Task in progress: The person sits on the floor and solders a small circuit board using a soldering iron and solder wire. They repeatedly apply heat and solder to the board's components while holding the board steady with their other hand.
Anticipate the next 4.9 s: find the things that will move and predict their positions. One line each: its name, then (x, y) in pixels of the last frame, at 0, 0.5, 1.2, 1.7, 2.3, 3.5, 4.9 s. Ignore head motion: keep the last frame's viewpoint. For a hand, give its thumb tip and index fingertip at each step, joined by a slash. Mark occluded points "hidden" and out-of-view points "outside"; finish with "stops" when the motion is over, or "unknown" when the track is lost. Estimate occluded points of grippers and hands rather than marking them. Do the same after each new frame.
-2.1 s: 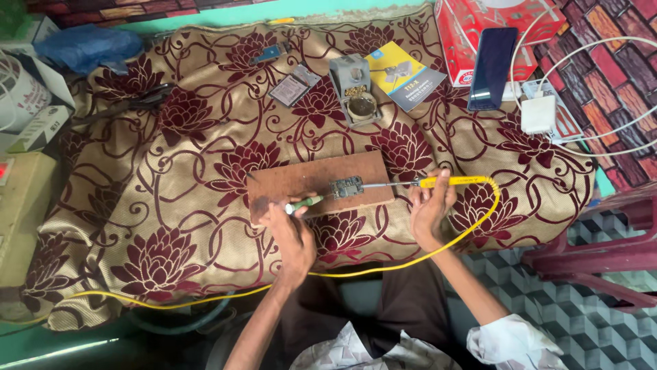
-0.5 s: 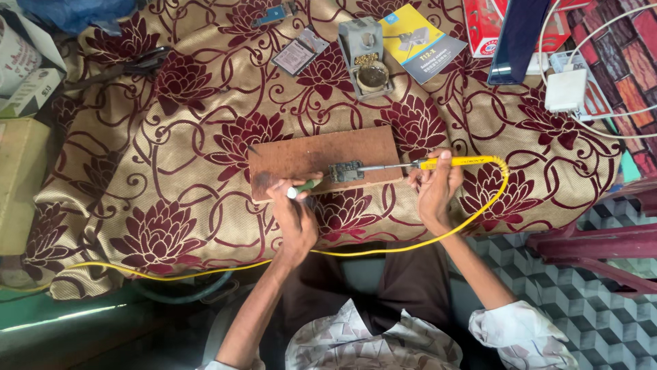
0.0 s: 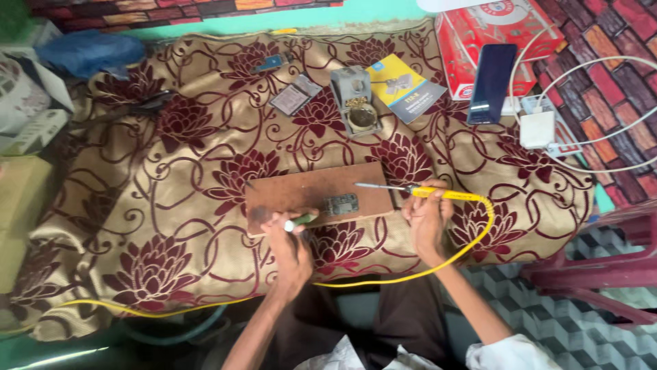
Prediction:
yellow soldering iron: (421, 192) (427, 182) (416, 198) (417, 196) (419, 196) (422, 197) (397, 185)
green screwdriver with white cap: (304, 220) (307, 215) (308, 216) (307, 216) (309, 215) (314, 213) (316, 209)
left hand: (294, 226)/(297, 214) (297, 227)/(300, 211) (299, 227)/(303, 213) (298, 225)/(300, 211) (300, 226)/(303, 213) (304, 220)/(309, 211) (305, 218)/(310, 207)
right hand: (440, 180)/(426, 176) (449, 167)/(427, 170) (439, 181)/(420, 185) (439, 180)/(423, 183) (445, 179)/(427, 181) (444, 180)/(431, 184) (395, 171)/(404, 183)

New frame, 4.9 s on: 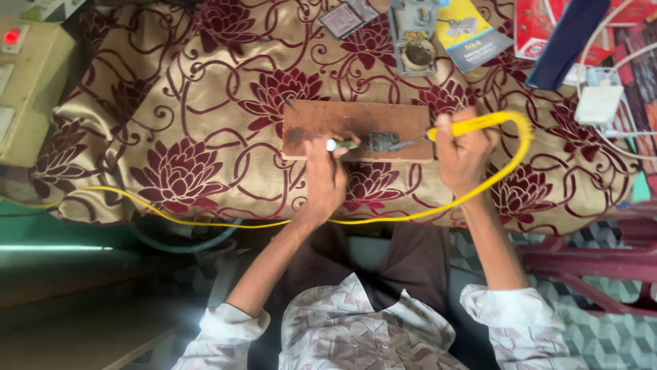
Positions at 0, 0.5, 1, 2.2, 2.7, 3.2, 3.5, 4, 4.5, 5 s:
yellow soldering iron: (439, 134) (429, 120) (440, 129) (483, 91) (470, 64) (500, 113) (481, 156) (459, 155) (454, 155) (453, 147)
green screwdriver with white cap: (346, 145) (340, 139) (343, 134) (348, 134) (347, 137) (342, 138) (332, 140) (330, 144) (334, 142) (336, 137)
left hand: (332, 152)/(341, 142) (330, 149)/(337, 134) (334, 138)/(342, 131) (337, 148)/(343, 131) (337, 148)/(344, 136) (332, 149)/(337, 136) (321, 150)/(327, 136) (320, 152)/(324, 140) (325, 153)/(331, 137) (326, 150)/(331, 133)
right hand: (441, 118)/(448, 132) (424, 110)/(430, 123) (436, 112)/(441, 133) (487, 84)/(493, 79) (468, 45)/(476, 37) (534, 114)/(511, 102) (524, 145)/(490, 142) (484, 147)/(467, 152) (474, 146)/(459, 149) (473, 136)/(457, 142)

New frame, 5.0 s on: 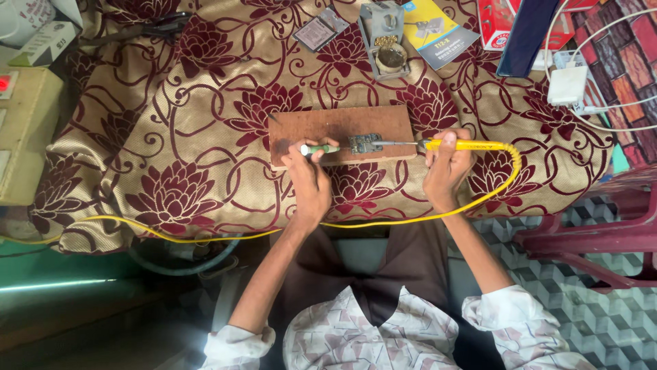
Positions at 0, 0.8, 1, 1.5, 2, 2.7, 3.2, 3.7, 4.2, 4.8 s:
yellow soldering iron: (434, 145) (432, 136) (425, 130) (409, 119) (404, 121) (414, 114) (410, 116) (435, 134) (465, 171) (452, 158)
right hand: (451, 133)/(438, 139) (442, 120)/(433, 132) (430, 115)/(427, 129) (406, 102)/(411, 121) (400, 106)/(405, 121) (413, 96)/(415, 117) (407, 104)/(406, 114) (449, 124)/(438, 128) (499, 169)/(475, 160) (472, 152)/(461, 150)

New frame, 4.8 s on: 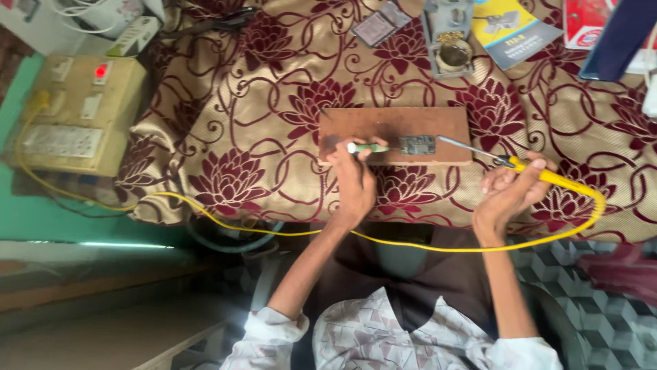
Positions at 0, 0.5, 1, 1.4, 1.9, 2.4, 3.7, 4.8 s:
yellow soldering iron: (519, 165) (541, 169) (500, 164) (506, 168) (505, 163) (490, 145) (479, 144) (479, 144)
left hand: (361, 156)/(364, 144) (360, 161)/(363, 146) (359, 163)/(363, 147) (362, 163)/(366, 148) (365, 159)/(368, 144) (363, 163)/(367, 144) (362, 168)/(346, 148) (357, 164)/(364, 146)
right hand: (546, 160)/(532, 157) (577, 170)/(551, 160) (532, 153)/(514, 153) (540, 156)/(526, 154) (530, 148)/(523, 150) (503, 127)/(504, 135) (465, 129)/(482, 153) (479, 126)/(490, 154)

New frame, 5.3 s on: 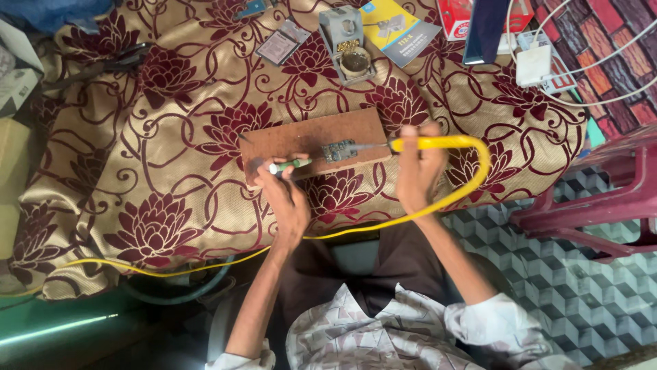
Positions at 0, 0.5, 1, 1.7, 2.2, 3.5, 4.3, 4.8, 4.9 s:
yellow soldering iron: (402, 145) (439, 149) (457, 137) (398, 83) (388, 85) (435, 135) (430, 139) (421, 144) (424, 143)
green screwdriver with white cap: (292, 164) (310, 166) (300, 173) (296, 177) (297, 179) (283, 180) (288, 184) stops
left hand: (284, 175)/(285, 162) (299, 173)/(302, 162) (291, 181)/(287, 167) (290, 182)/(286, 176) (290, 182)/(283, 176) (275, 181)/(274, 172) (279, 185)/(278, 180) (283, 190)/(284, 178) (284, 189)/(285, 177)
right hand: (409, 127)/(412, 143) (458, 146)/(447, 143) (467, 137)/(466, 132) (395, 78)/(395, 65) (383, 83)/(382, 69) (459, 122)/(426, 127) (446, 122)/(429, 137) (440, 127)/(416, 133) (445, 128)/(418, 133)

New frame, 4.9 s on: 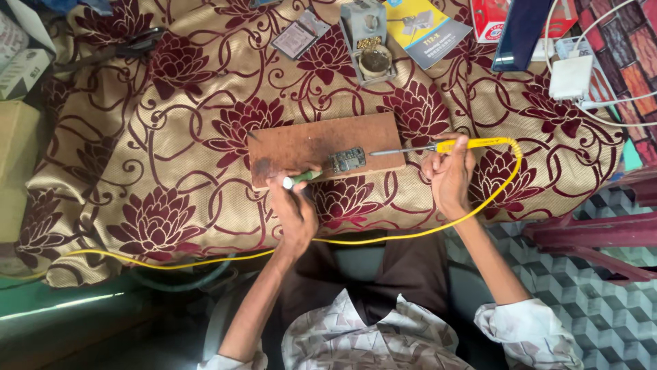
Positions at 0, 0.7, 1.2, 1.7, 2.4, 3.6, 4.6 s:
yellow soldering iron: (445, 146) (440, 150) (439, 152) (443, 152) (441, 151) (445, 153) (413, 144)
green screwdriver with white cap: (305, 178) (303, 176) (303, 179) (305, 179) (306, 177) (310, 175) (315, 166)
left hand: (296, 184)/(298, 172) (294, 181)/(297, 172) (295, 183)/(297, 174) (296, 183)/(298, 175) (297, 181)/(298, 173) (301, 176)/(302, 170) (305, 169)/(307, 162)
right hand: (469, 133)/(439, 135) (463, 134)/(436, 136) (464, 135)/(434, 138) (466, 135)/(437, 137) (462, 134)/(436, 139) (457, 136)/(438, 145) (406, 136)/(417, 151)

